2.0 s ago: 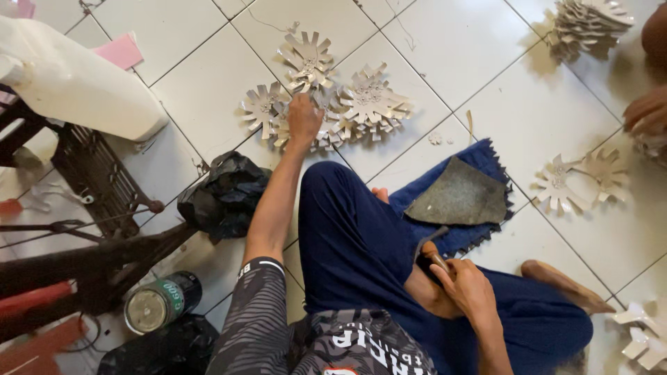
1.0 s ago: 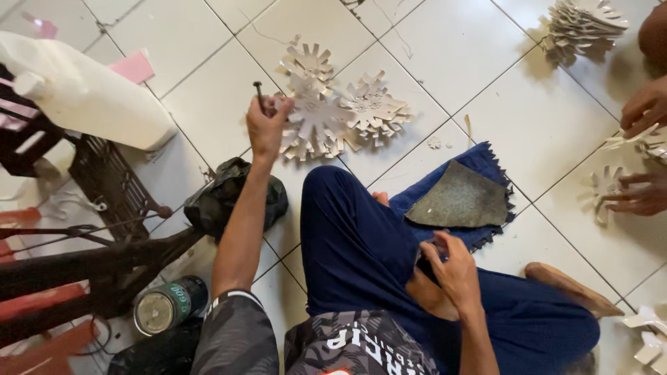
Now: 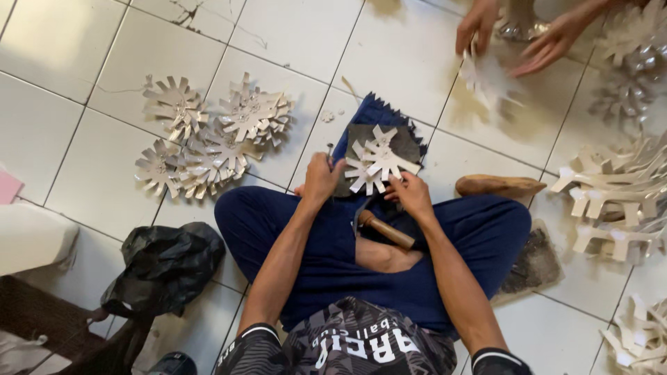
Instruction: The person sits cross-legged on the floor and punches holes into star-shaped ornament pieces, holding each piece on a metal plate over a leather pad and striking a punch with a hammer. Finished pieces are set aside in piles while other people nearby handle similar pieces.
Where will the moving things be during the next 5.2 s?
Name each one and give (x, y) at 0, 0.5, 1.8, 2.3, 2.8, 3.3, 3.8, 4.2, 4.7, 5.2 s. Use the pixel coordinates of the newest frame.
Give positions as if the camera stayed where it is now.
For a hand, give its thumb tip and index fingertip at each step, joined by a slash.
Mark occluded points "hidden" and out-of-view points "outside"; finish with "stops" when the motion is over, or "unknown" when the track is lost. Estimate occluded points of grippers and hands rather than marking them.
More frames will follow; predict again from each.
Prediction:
hammer with wooden handle: (382, 227) (382, 227) (382, 227) (382, 227) (376, 227) (423, 193) (421, 196) (409, 189) (397, 211) (404, 202)
thin metal punch: (329, 154) (332, 145) (337, 157) (341, 162) (342, 147) (341, 150) (348, 157) (362, 164) (362, 165) (362, 154)
cream star-shaped piece: (387, 155) (415, 157) (390, 144) stops
left hand: (346, 160)/(330, 163) (340, 147)/(332, 152) (345, 160)/(339, 158) (351, 166)/(337, 170) (344, 156)/(343, 149) (344, 159)/(347, 152) (355, 166)/(358, 162) (361, 172)/(365, 161) (360, 172)/(363, 162) (362, 161)/(364, 156)
right hand: (389, 175)/(388, 176) (439, 154)/(432, 155) (401, 146)/(423, 126) (399, 149)/(416, 137) (373, 235)/(379, 221) (413, 198)/(410, 198) (411, 206)/(409, 202) (402, 207)/(403, 204) (389, 221)/(399, 213) (394, 210)/(397, 215)

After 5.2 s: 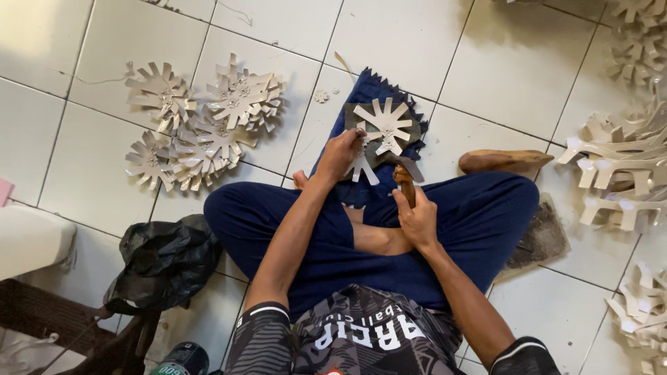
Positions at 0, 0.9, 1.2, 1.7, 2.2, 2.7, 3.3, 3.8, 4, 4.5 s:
hammer with wooden handle: (405, 181) (426, 165) (434, 161) (443, 167) (420, 179) (426, 170) (423, 167) (439, 157) (440, 155) (448, 164)
thin metal punch: (360, 132) (351, 124) (382, 133) (387, 139) (384, 133) (383, 127) (385, 129) (349, 132) (337, 104) (408, 45)
cream star-shaped piece: (361, 155) (361, 155) (361, 155) (361, 155) (361, 155) (361, 155) (361, 155) (364, 168) (367, 143) (456, 91)
cream star-shaped piece: (386, 124) (386, 124) (386, 124) (386, 124) (386, 124) (386, 124) (386, 124) (386, 124) (386, 124) (476, 69)
left hand: (360, 141)/(362, 135) (354, 131)/(356, 126) (384, 141)/(386, 136) (385, 147)/(390, 136) (383, 140)/(386, 132) (379, 135)/(385, 127) (385, 133)/(389, 124) (362, 138)/(351, 137) (353, 113)/(341, 116) (437, 58)/(424, 57)
right hand: (395, 189)/(399, 195) (416, 173)/(418, 183) (422, 169)/(419, 181) (429, 181)/(427, 187) (410, 185)/(415, 198) (415, 177)/(416, 189) (413, 175)/(415, 183) (425, 166)/(423, 182) (426, 164)/(422, 180) (434, 170)/(425, 183)

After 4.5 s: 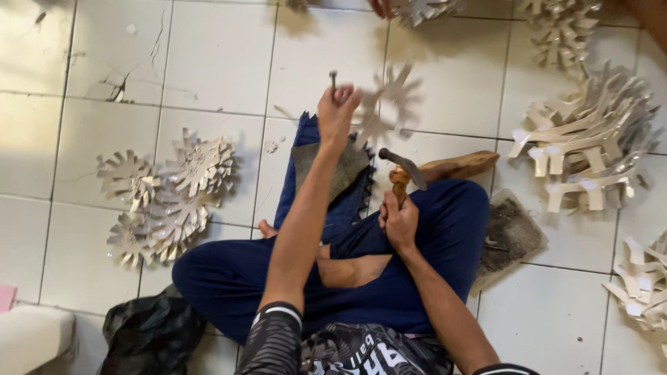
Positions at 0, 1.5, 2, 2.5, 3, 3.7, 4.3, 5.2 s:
hammer with wooden handle: (399, 182) (347, 241) (347, 241) (347, 241) (347, 241) (347, 241) (347, 241) (342, 244)
thin metal punch: (333, 83) (156, 179) (154, 219) (162, 195) (258, 156) (276, 175) (295, 184) (303, 178)
cream star-shaped piece: hidden (156, 170) (151, 189) (163, 173) (284, 168) (305, 181) (316, 185) (312, 190)
cream star-shaped piece: hidden (209, 153) (195, 146) (236, 83) (340, 163) (336, 155) (328, 153) (330, 155)
left hand: (363, 88)/(353, 89) (158, 166)/(160, 172) (153, 201)/(166, 212) (161, 182)/(177, 193) (273, 157)/(269, 166) (292, 173)/(283, 179) (310, 187)/(298, 186) (311, 182)/(311, 176)
right hand: (389, 190)/(386, 204) (307, 211)/(312, 200) (210, 163)/(199, 139) (243, 105)/(243, 98) (347, 136)/(343, 130) (352, 148)/(357, 133) (344, 157)/(354, 131) (347, 253)/(352, 238)

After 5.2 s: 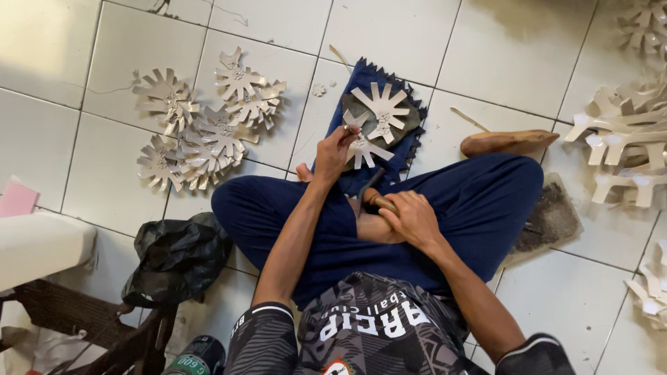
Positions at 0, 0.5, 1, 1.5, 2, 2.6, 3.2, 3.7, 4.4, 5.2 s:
hammer with wooden handle: (379, 202) (399, 166) (393, 172) (408, 170) (423, 151) (423, 151) (423, 146) (415, 166) (465, 145) (468, 135)
thin metal punch: (346, 130) (358, 133) (359, 133) (350, 122) (361, 124) (353, 113) (384, 127) (385, 127) (386, 116) hidden
left hand: (353, 136)/(355, 129) (356, 143)/(361, 129) (359, 144)/(364, 130) (355, 128)/(356, 122) (359, 132)/(360, 123) (356, 121)/(357, 114) (378, 135)/(384, 124) (377, 137)/(390, 127) (384, 130)/(386, 113) (388, 152)/(391, 144)
right hand: (380, 212)/(386, 199) (395, 180)/(404, 172) (390, 185)/(398, 178) (401, 180)/(403, 188) (414, 168)/(412, 161) (414, 159)/(417, 171) (413, 159)/(417, 166) (407, 176)/(417, 179) (447, 157)/(440, 164) (455, 144)/(446, 157)

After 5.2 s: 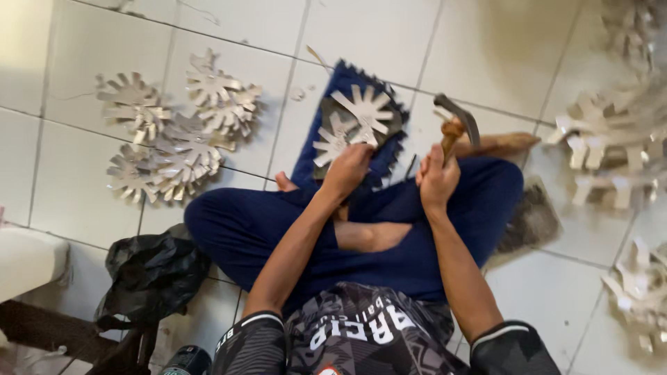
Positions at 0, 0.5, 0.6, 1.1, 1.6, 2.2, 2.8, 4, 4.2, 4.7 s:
hammer with wooden handle: (450, 138) (489, 147) (490, 146) (479, 141) (431, 131) (409, 140) (423, 129) (482, 115) (436, 125) (300, 235)
thin metal punch: hidden hidden hidden (348, 107) (360, 114) (368, 115) (321, 118) (394, 32) (361, 35) (259, 89)
cream star-shaped piece: (336, 143) (336, 143) (336, 143) (336, 143) (336, 143) (336, 143) (344, 154) (430, 73) (450, 74) (450, 74)
cream star-shaped piece: (365, 111) (365, 111) (365, 111) (365, 111) (365, 111) (365, 111) (365, 111) (435, 56) (458, 44) (458, 44)
left hand: (370, 154)/(373, 146) (410, 175)/(415, 171) (403, 177)/(412, 172) (350, 114)/(350, 102) (360, 118)/(362, 112) (365, 125)/(368, 113) (336, 119)/(324, 123) (419, 45)/(395, 27) (384, 47)/(361, 35) (169, 137)/(162, 137)
right hand: (437, 146)/(429, 159) (440, 145)/(428, 156) (440, 145)/(429, 156) (435, 144)/(426, 156) (414, 150)/(413, 164) (402, 159)/(403, 150) (414, 141)/(412, 156) (426, 140)/(418, 153) (409, 140)/(407, 150) (373, 212)/(378, 197)

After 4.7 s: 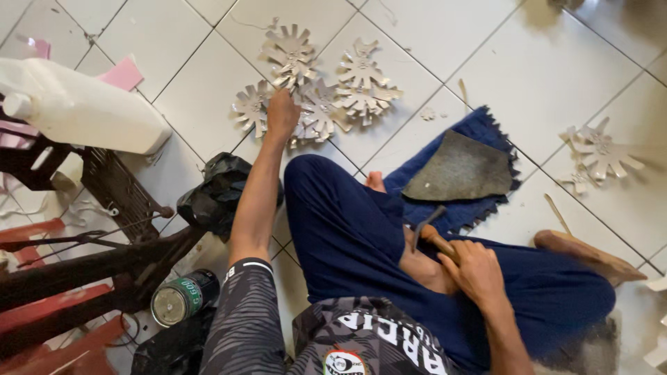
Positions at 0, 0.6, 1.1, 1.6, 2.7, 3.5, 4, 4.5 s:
hammer with wooden handle: (438, 242) (375, 205) (375, 205) (375, 205) (375, 205) (535, 263) (550, 221) (513, 206)
thin metal punch: (402, 99) (292, 97) (259, 82) (428, 143) (428, 161) (440, 164) (444, 172) (446, 178)
cream star-shaped piece: (317, 107) (322, 113) (299, 94) (443, 170) (443, 179) stops
cream star-shaped piece: (365, 99) (368, 100) (372, 132) (485, 162) stops
left hand: (300, 98)/(295, 95) (297, 98)/(293, 100) (274, 84)/(274, 89) (438, 152)/(429, 146) (435, 171)/(429, 159) (441, 171)/(445, 166) (440, 178)/(447, 168) (436, 183)/(449, 175)
right hand: (439, 257)/(449, 246) (343, 137)/(357, 122) (394, 127)/(397, 120) (497, 155)/(525, 141) (494, 168)/(521, 156) (450, 249)/(453, 246) (463, 225)/(469, 219) (455, 227)/(464, 231)

